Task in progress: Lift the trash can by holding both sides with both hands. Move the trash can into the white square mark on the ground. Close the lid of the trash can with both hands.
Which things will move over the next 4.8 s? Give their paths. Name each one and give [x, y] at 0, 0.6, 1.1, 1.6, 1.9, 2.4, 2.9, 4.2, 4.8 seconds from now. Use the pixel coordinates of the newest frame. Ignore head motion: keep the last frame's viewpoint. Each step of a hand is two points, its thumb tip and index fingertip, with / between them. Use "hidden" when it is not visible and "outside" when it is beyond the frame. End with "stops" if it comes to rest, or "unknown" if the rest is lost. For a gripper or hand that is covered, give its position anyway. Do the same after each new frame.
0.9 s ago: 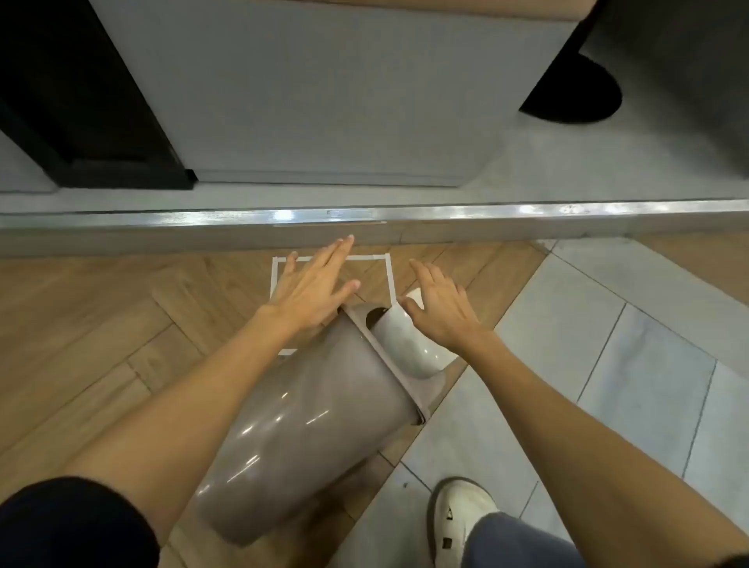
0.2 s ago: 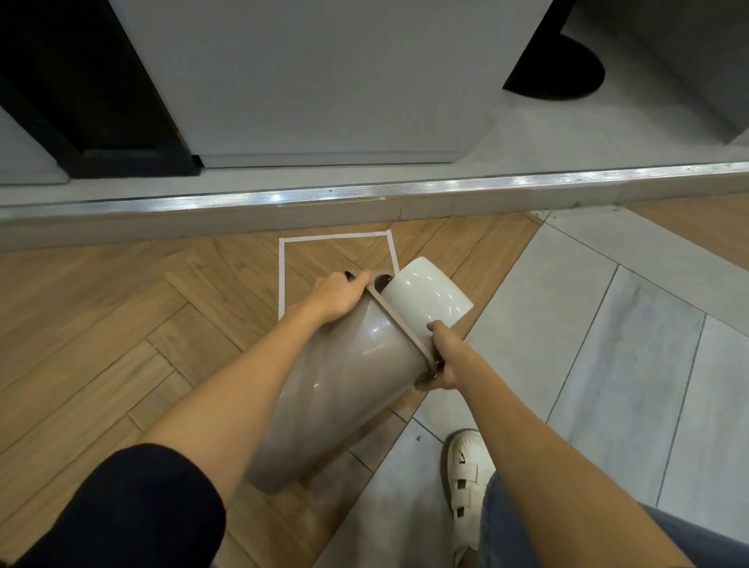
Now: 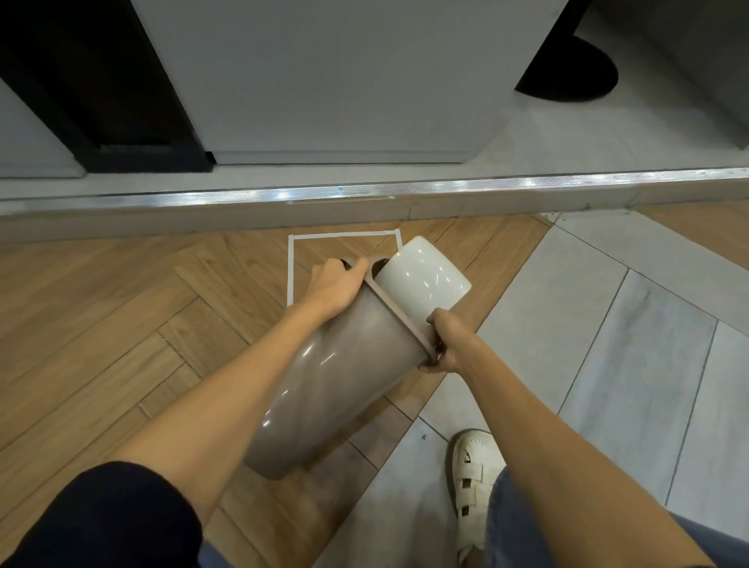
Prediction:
taupe trash can with white swing lid: [351, 357] [341, 282] [341, 297] [347, 308] [342, 318] [342, 302] [341, 223] [338, 199] [341, 205]
left hand: [362, 259]/[358, 289] [299, 260]/[294, 252] [311, 333]/[274, 311] [312, 350]/[271, 312] [277, 313]/[238, 289] [287, 296]/[248, 275] [301, 208]/[266, 200] [303, 129]/[290, 108] [302, 131]/[294, 105]
right hand: [427, 324]/[426, 326] [417, 236]/[409, 236] [412, 249]/[419, 216] [407, 270]/[424, 235] [442, 248]/[423, 239] [442, 262]/[417, 270] [425, 184]/[396, 213] [367, 97]/[374, 115] [386, 115]/[380, 92]

